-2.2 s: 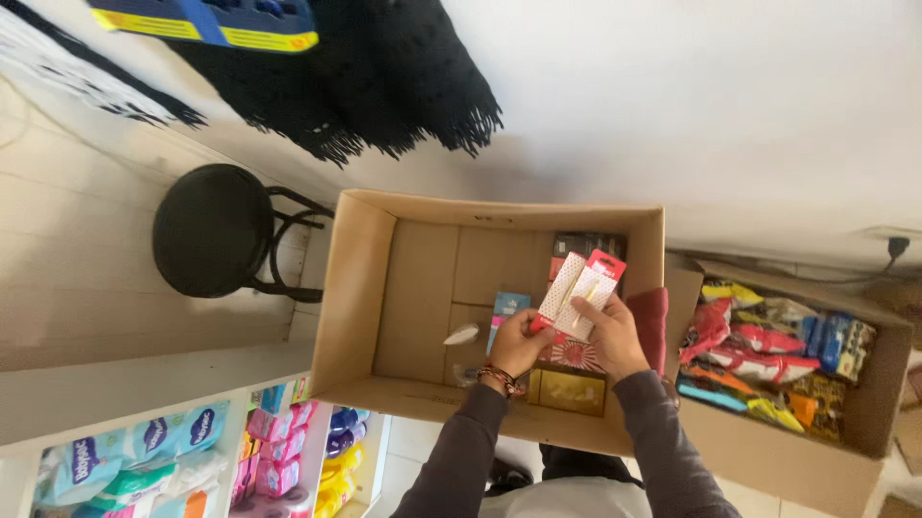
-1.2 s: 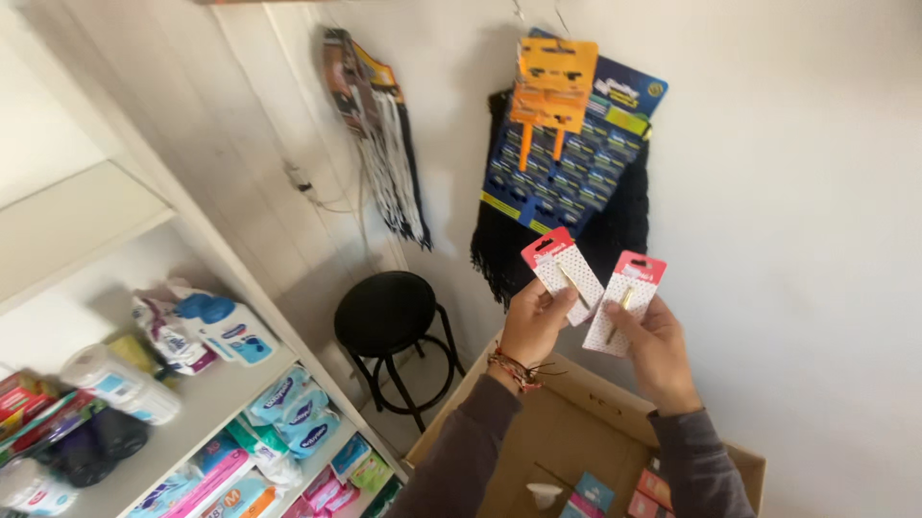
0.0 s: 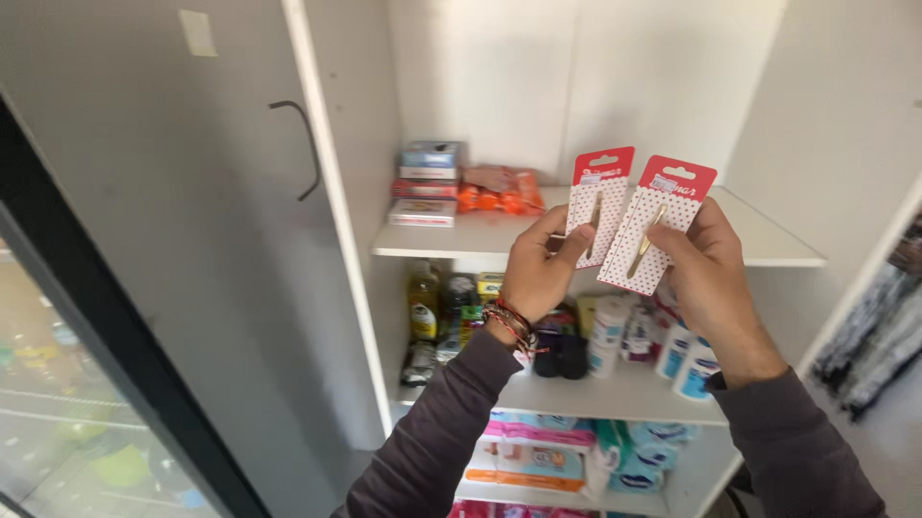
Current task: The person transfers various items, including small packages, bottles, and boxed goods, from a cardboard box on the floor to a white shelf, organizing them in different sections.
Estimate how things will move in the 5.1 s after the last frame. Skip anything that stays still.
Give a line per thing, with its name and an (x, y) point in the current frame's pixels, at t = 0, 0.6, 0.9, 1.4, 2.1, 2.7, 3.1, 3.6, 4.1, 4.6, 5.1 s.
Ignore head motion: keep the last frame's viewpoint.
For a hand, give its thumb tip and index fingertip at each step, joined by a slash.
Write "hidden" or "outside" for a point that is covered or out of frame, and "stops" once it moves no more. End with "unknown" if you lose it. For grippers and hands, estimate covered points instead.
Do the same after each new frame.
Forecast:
tweezers on red polka-dot card: (655, 224) (528, 136) (488, 101) (462, 112) (444, 112) (445, 114) (431, 104) (431, 104) (431, 104) (440, 108) (449, 111)
tweezers on red polka-dot card: (596, 206) (436, 175) (425, 177) (427, 181) (423, 181) (425, 181) (442, 171) (464, 94) (461, 106) (447, 120) (446, 117)
left hand: (586, 227)/(589, 216) (434, 193)/(436, 185) (425, 193)/(421, 185) (426, 195)/(426, 188) (419, 193)/(421, 186) (422, 194)/(422, 185) (428, 187)/(433, 172) (443, 160)/(428, 140) (453, 177)/(444, 166) (441, 178)/(436, 163) (444, 186)/(440, 167)
right hand: (658, 229)/(662, 206) (533, 138)/(536, 127) (502, 102)/(502, 98) (482, 107)/(483, 97) (466, 116)/(467, 107) (466, 122)/(468, 110) (478, 88)/(470, 123) (473, 73)/(476, 63) (474, 83)/(477, 75) (455, 105)/(457, 92) (463, 102)/(460, 81)

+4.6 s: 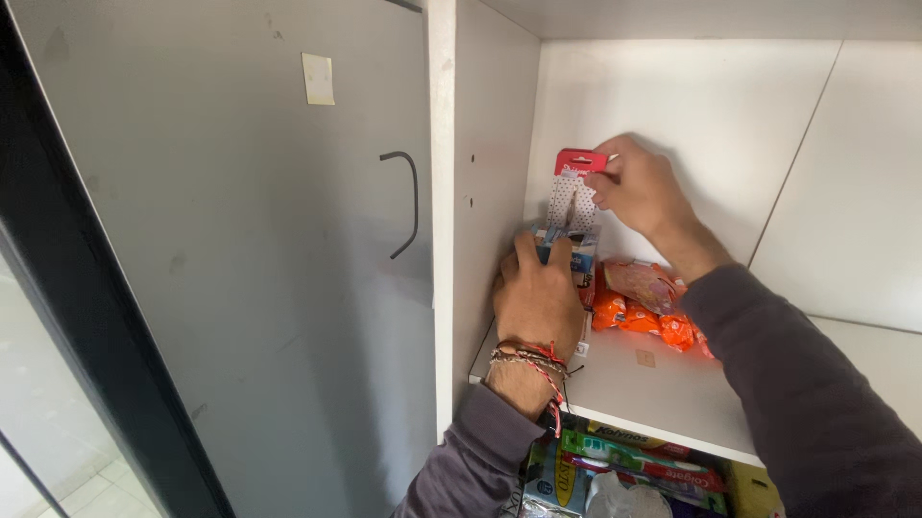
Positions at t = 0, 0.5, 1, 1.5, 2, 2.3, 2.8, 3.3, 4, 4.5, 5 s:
tweezers on red polka-dot card: (582, 189) (592, 192) (601, 195) (552, 175) hidden hidden hidden hidden hidden hidden hidden
left hand: (564, 277)/(561, 258) (566, 288)/(564, 260) (564, 217)/(557, 211) (566, 221)/(562, 224) (575, 226)/(548, 241) (556, 251)/(533, 259) (580, 301)/(555, 271) (560, 288)/(550, 258) (556, 288)/(559, 264) (559, 285)/(557, 261) (551, 292)/(561, 267)
right hand: (591, 177)/(595, 160) (605, 176)/(604, 149) (591, 219)/(608, 227) (583, 208)/(596, 212) (589, 211)/(593, 204) (588, 204)/(596, 200) (579, 225)/(586, 225) (596, 218)/(616, 224) (584, 201)/(610, 176) (588, 203)/(603, 175) (595, 192)/(599, 176)

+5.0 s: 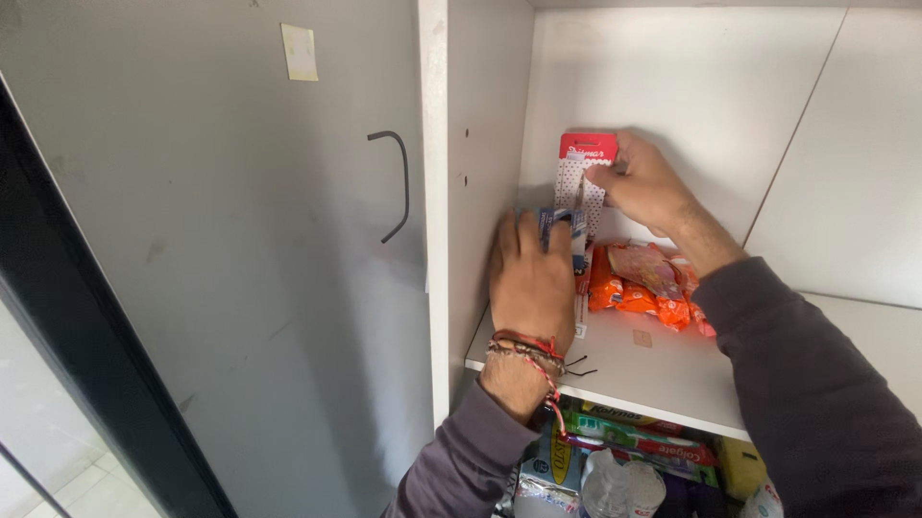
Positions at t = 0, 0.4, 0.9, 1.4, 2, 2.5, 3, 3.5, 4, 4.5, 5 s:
tweezers on red polka-dot card: (583, 180) (586, 174) (584, 177) (576, 180) (585, 173) (584, 165) (584, 165) (583, 164) (581, 167) (570, 166) (560, 168)
left hand: (548, 271)/(557, 246) (547, 261)/(550, 252) (557, 259)/(558, 248) (553, 302)/(559, 249) (550, 278)/(552, 274) (583, 289)/(562, 293) (589, 299)/(558, 302) (587, 301)/(558, 296) (586, 303)/(567, 285) (587, 304)/(572, 279) (589, 303)/(572, 278)
right hand: (591, 169)/(595, 152) (594, 164)/(599, 143) (597, 165)/(601, 153) (591, 187)/(593, 173) (590, 175)/(593, 160) (592, 167)/(599, 170) (595, 166)/(596, 166) (596, 158)/(595, 158) (593, 166)/(594, 166) (582, 185)/(587, 182) (576, 201)/(581, 209)

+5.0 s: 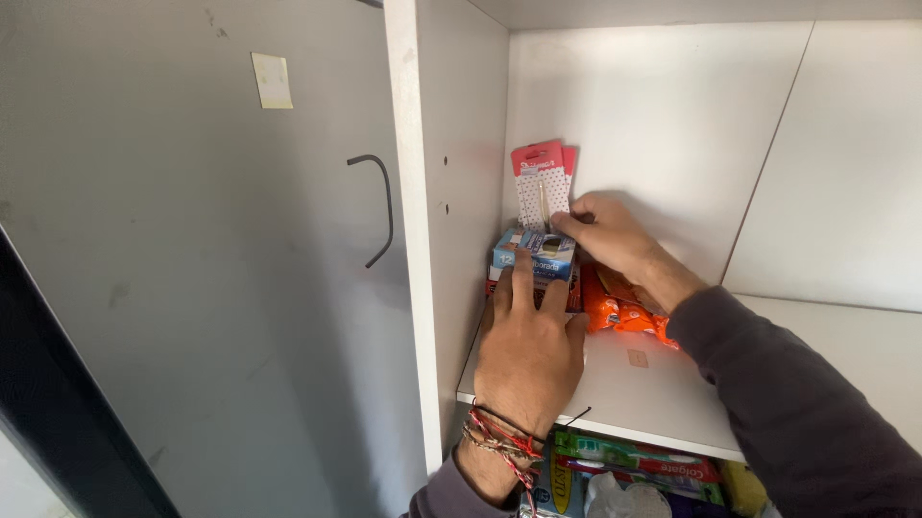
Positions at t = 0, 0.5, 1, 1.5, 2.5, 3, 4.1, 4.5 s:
left hand: (580, 321)/(561, 296) (580, 321)/(561, 299) (585, 321)/(565, 300) (608, 368)/(573, 347) outside unknown
right hand: (560, 217)/(566, 224) (557, 221)/(566, 225) (562, 218)/(585, 221) (561, 216)/(587, 227) outside/(843, 466) outside unknown

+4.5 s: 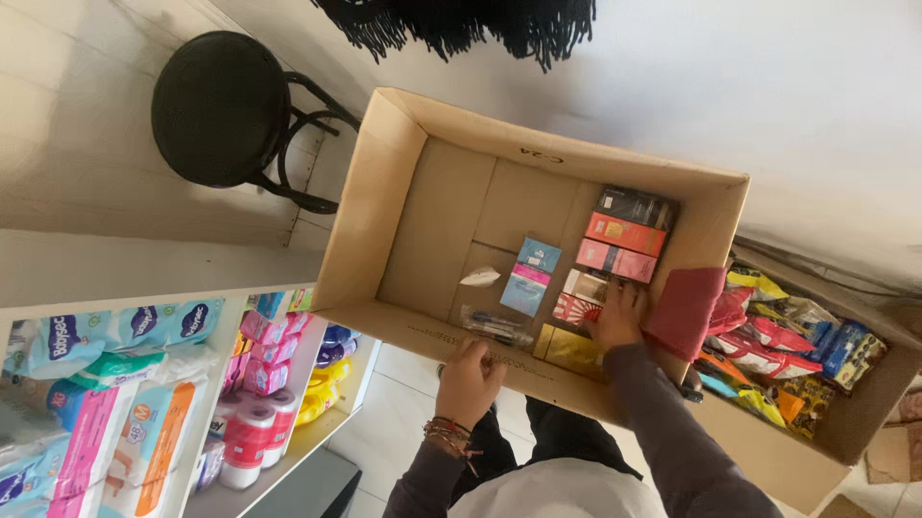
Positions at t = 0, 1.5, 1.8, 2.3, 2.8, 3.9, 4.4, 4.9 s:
blue carton with magenta stripe: (530, 276) (530, 276) (530, 276) (528, 262) (537, 269) outside hidden hidden
gold carton: (572, 351) (572, 351) (572, 351) (571, 355) (567, 354) outside hidden hidden
red and white sunburst box: (581, 312) (558, 309) (566, 309) stops
left hand: (496, 367)/(487, 369) (510, 360)/(504, 365) (522, 342)/(515, 337) (535, 293)/(514, 260) (546, 299)/(518, 264) outside unknown
right hand: (583, 321)/(612, 280) (570, 307)/(612, 305) (592, 307)/(627, 298) (581, 367)/(597, 349) (587, 366)/(593, 347) (150, 314)/(125, 234) unknown

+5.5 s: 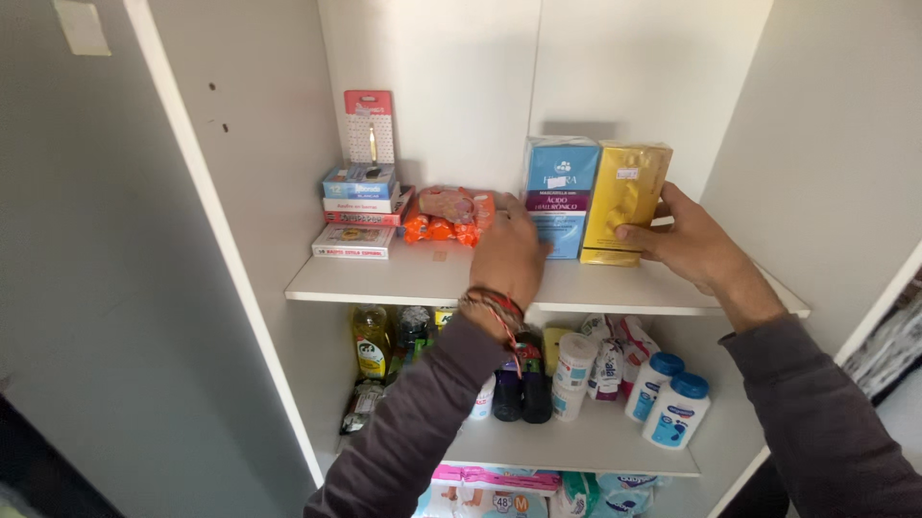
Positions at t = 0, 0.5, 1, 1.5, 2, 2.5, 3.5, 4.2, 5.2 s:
blue carton with magenta stripe: (559, 199) (534, 181) (532, 173) (529, 185) stops
gold carton: (624, 204) (595, 188) (588, 172) (579, 177) stops
red and white sunburst box: outside outside outside outside outside outside outside outside (801, 335)
white and tan box: outside outside outside outside outside outside outside outside (888, 381)
left hand: (553, 252)/(509, 205) (561, 251)/(537, 219) (550, 213)/(533, 210) (553, 237)/(552, 240) outside outside outside outside (828, 293)/(762, 241)
right hand: (618, 229)/(641, 195) (596, 221)/(614, 207) (585, 216)/(605, 210) (603, 241)/(622, 236) outside outside outside outside outside

